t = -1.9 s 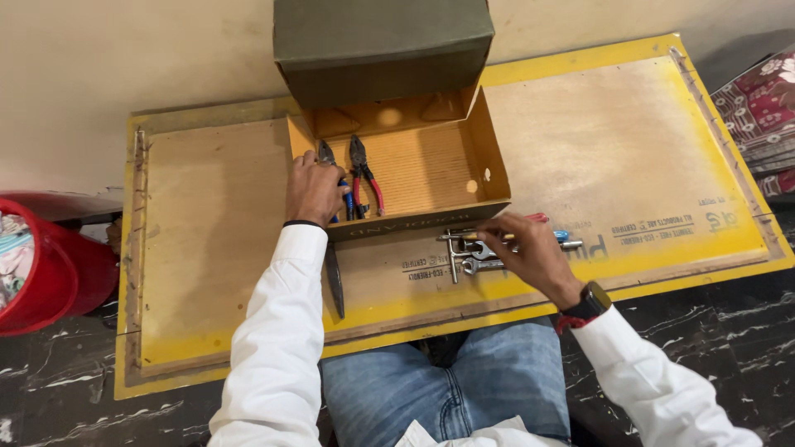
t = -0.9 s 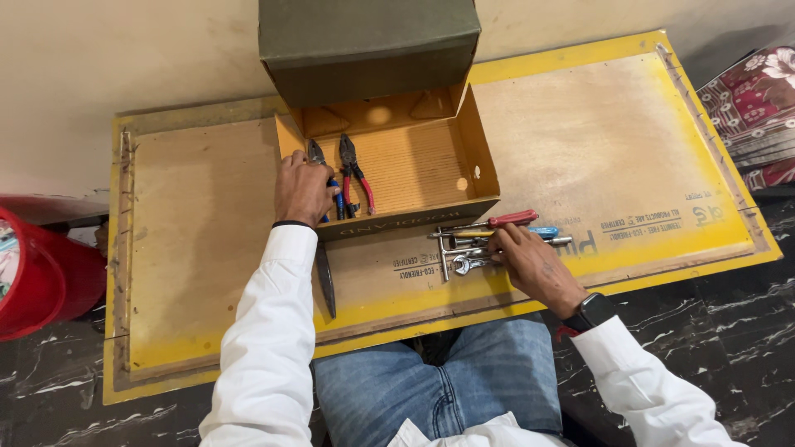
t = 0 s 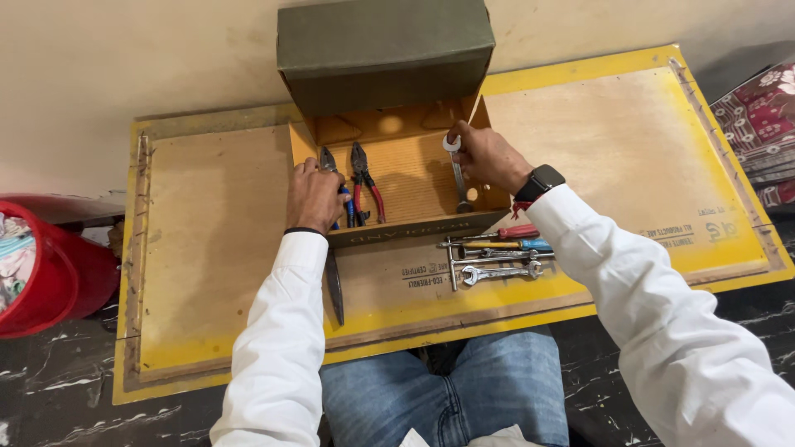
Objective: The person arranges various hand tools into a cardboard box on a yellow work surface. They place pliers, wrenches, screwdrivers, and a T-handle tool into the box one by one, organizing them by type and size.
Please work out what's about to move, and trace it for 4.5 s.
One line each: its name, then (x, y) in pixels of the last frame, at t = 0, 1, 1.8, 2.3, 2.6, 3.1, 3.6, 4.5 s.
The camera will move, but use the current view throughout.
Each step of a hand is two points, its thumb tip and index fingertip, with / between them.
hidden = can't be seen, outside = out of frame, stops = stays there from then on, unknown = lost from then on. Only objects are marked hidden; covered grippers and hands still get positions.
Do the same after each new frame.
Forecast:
left hand: (350, 200)/(340, 188) (420, 192)/(424, 180) (458, 204)/(448, 196) (453, 205)/(448, 196) (450, 199)/(449, 194) (448, 199)/(449, 192) (452, 193)/(457, 182) (446, 194)/(454, 185)
right hand: (455, 154)/(455, 133) (456, 149)/(451, 152) (463, 148)/(463, 151) (463, 148)/(465, 147) (464, 147)/(465, 146) (463, 148)/(463, 145) (464, 148)/(463, 149) (464, 149)/(463, 151)

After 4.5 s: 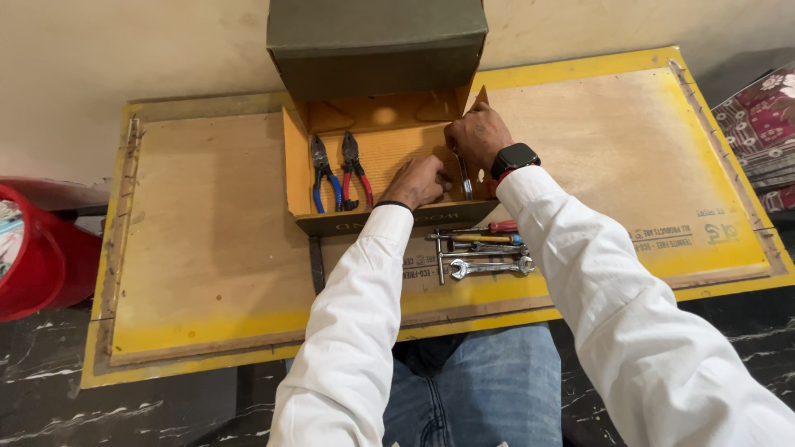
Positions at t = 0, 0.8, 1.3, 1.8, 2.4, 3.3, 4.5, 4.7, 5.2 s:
slim dull steel open-ended wrench: (496, 264) (496, 264) (496, 264) (496, 264) (496, 264) (498, 263) (498, 151) (465, 142) (453, 171)
left hand: (438, 188)/(447, 179) (412, 214)/(412, 198) (412, 222)/(414, 209) (410, 223)/(414, 211) (424, 183)/(387, 206) (409, 183)/(392, 185) (404, 184)/(389, 188) stops
right hand: (457, 142)/(457, 144) (454, 144)/(454, 148) (455, 145)/(455, 152) (455, 146)/(456, 154) (519, 138)/(515, 128) (498, 259)/(495, 247) (492, 156)/(507, 99) (464, 143)/(465, 90) (455, 170)/(443, 132)

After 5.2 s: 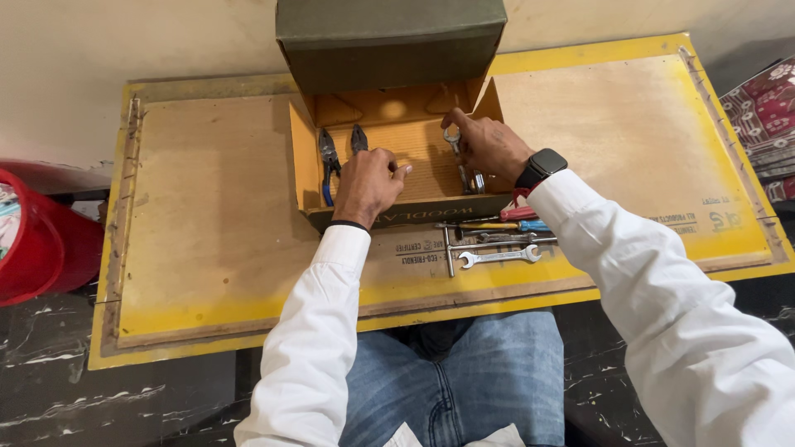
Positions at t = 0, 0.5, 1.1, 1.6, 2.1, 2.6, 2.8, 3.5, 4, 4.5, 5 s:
slim dull steel open-ended wrench: (460, 161) (460, 170) (455, 174) (457, 176) (459, 173) (459, 188) stops
large shiny open-ended wrench: (499, 257) (499, 257) (499, 257) (499, 257) (499, 257) (499, 257) (499, 257) (499, 271) (498, 274) (499, 280) (492, 137)
left hand: (409, 171)/(395, 176) (409, 173)/(395, 178) (436, 197)/(441, 181) (424, 204)/(435, 178) (422, 203)/(441, 175) (435, 186)/(438, 173) (432, 181)/(431, 165) (430, 178)/(430, 164) stops
right hand: (461, 161)/(450, 123) (468, 135)/(457, 133) (464, 135)/(456, 137) (466, 137)/(459, 137) (467, 138)/(456, 129) (493, 144)/(492, 136) (493, 244)/(495, 237) (496, 277)/(490, 263) (493, 279)/(486, 266) (495, 281)/(496, 272) (491, 131)/(507, 82)

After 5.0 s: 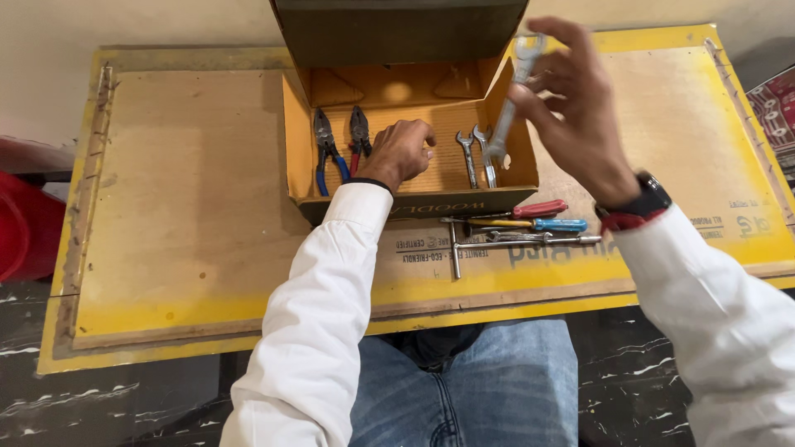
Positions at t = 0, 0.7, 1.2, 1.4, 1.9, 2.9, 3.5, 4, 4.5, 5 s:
large shiny open-ended wrench: (512, 102) (450, 155) (448, 163) stops
left hand: (431, 158)/(430, 147) (423, 165)/(433, 145) (424, 168)/(428, 156) (431, 166)/(443, 161) (434, 162)/(447, 160) (423, 176)/(442, 164) (429, 179)/(437, 171) (435, 163)/(439, 158) (428, 153)/(428, 144) (429, 154)/(429, 146)
right hand: (511, 96)/(534, 35) (459, 145)/(446, 112) (463, 125)/(451, 114) (468, 124)/(449, 117) (468, 129)/(450, 127) (463, 131)/(450, 129) (462, 131)/(449, 129) (467, 112)/(452, 102) (523, 133)/(524, 126) (515, 255)/(513, 240)

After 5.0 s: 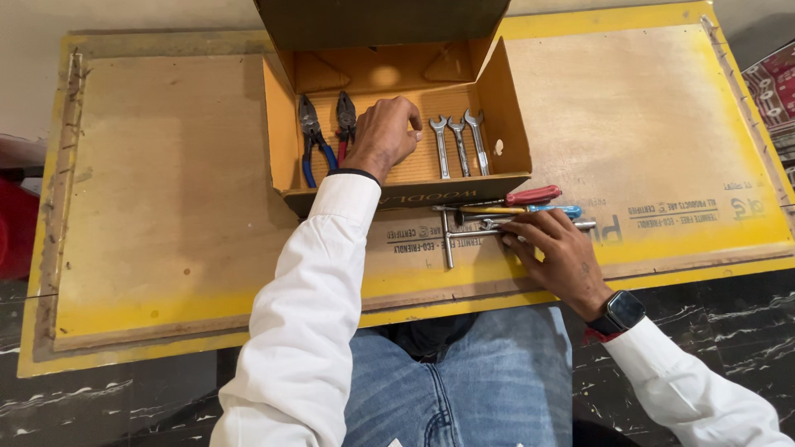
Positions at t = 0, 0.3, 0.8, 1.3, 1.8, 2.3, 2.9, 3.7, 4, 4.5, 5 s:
small steel wrench: (508, 225) (509, 226) (510, 226) (512, 238) (458, 95) (449, 98) stops
steel T-handle socket wrench: (517, 231) (517, 231) (517, 231) (517, 231) (517, 231) (517, 231) (517, 231) (517, 231) (517, 231) (512, 242) (510, 255)
right hand: (508, 242)/(506, 226) (504, 249)/(505, 238) (517, 235)/(518, 222) (515, 238)/(520, 226) (466, 100)/(462, 90) (455, 88)/(451, 84) (474, 90)/(446, 87) (469, 80)/(436, 73) (502, 150)/(488, 136) (499, 251)/(498, 234) (503, 258)/(499, 248)

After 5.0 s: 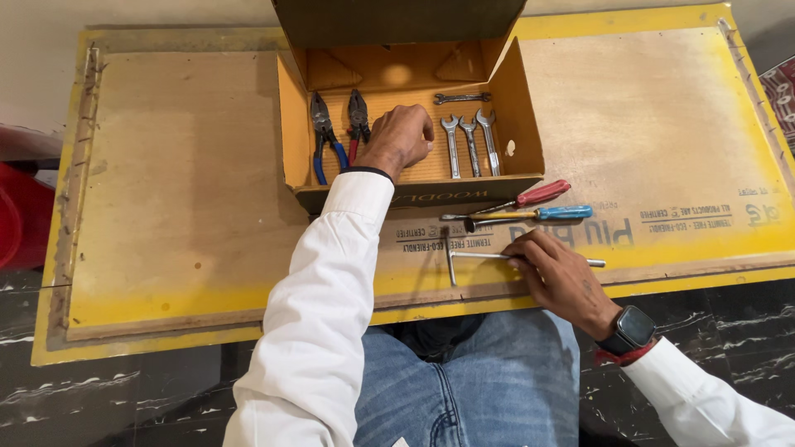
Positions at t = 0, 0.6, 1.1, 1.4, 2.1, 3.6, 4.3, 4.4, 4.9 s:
steel T-handle socket wrench: (524, 258) (493, 100) (413, 71) (402, 68) (398, 64) stops
blue-handled screwdriver with yellow shaft: (535, 214) (535, 214) (535, 214) (535, 214) (535, 214) (535, 214) (529, 212) (531, 211) (567, 211)
left hand: (426, 150)/(431, 139) (425, 150)/(426, 138) (423, 149)/(421, 137) (427, 152)/(424, 135) (425, 153)/(422, 132) (428, 150)/(425, 140) (421, 148)/(427, 138) (424, 147)/(426, 137) (422, 130)/(421, 119)
right hand: (513, 261)/(510, 251) (499, 110)/(494, 93) (411, 76)/(398, 62) (400, 78)/(390, 65) (401, 77)/(386, 56) (460, 119)/(457, 110) (541, 222)/(535, 200) (544, 222)/(539, 201) (588, 221)/(577, 203)

